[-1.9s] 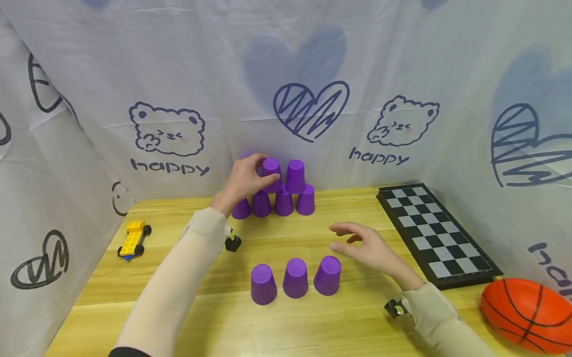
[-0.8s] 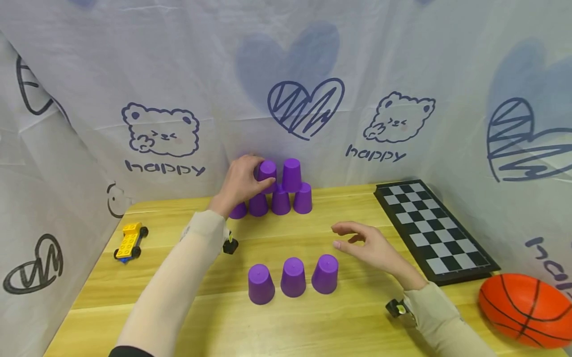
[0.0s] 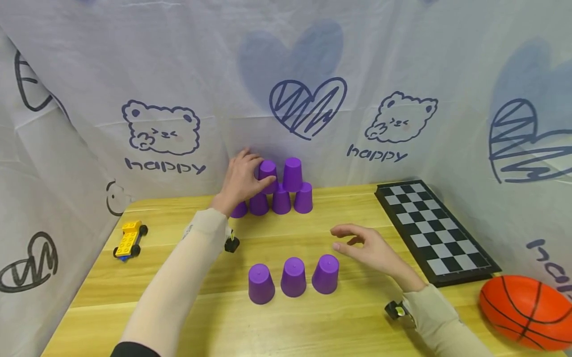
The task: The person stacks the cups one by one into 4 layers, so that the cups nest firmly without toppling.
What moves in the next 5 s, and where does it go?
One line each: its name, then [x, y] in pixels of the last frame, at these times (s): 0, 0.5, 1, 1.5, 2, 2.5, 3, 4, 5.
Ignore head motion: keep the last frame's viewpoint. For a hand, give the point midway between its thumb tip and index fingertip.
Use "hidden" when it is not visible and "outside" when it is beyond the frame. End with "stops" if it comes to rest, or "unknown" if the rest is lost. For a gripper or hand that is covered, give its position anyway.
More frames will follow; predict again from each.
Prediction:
purple cup: [265, 176] hidden hidden hidden hidden [243, 177] stops
purple cup: [325, 274] [325, 274] [325, 274] [325, 275] [325, 274] [323, 265] [321, 222] [297, 167] [284, 151]
left hand: [268, 170] [267, 169] [267, 169] [268, 168] [267, 168] [263, 162] [246, 169] [253, 245] [255, 270]
right hand: [328, 235] [322, 249] [321, 257] [322, 263] [322, 262] [319, 250] [318, 212] [293, 156] [281, 141]

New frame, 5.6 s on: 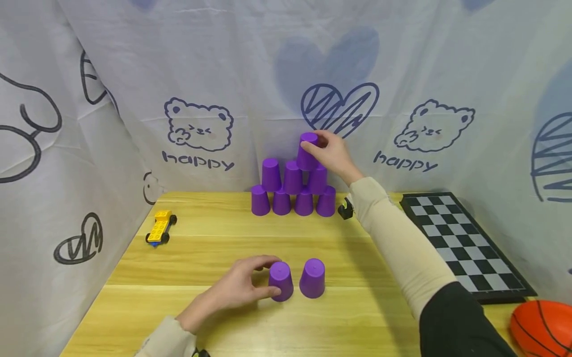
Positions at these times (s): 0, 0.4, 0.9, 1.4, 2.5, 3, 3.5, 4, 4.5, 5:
purple cup: [281, 282] [281, 281] [279, 281] [272, 273] [263, 185] [269, 168] [270, 159] [271, 154] [277, 151] [280, 151]
left hand: [281, 272] [281, 274] [280, 273] [273, 264] [264, 180] [269, 164] [270, 156] [271, 150] [278, 148] [281, 148]
right hand: [304, 141] [304, 141] [304, 142] [313, 142] [318, 224] [315, 247] [313, 260] [312, 266] stops

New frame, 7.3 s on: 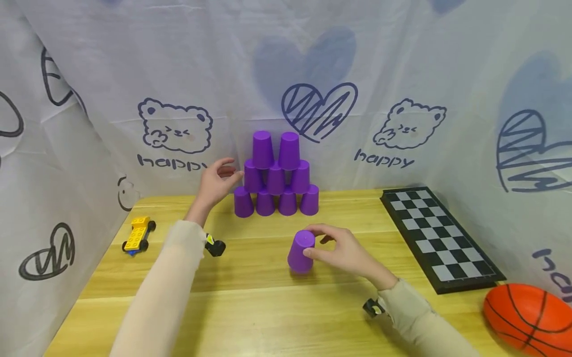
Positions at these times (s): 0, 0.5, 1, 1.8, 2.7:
purple cup: [301, 252] [308, 231] [307, 215] [290, 128] [278, 118]
left hand: [239, 167] [238, 189] stops
right hand: [300, 238] [308, 220] [309, 203] [290, 121] [277, 110]

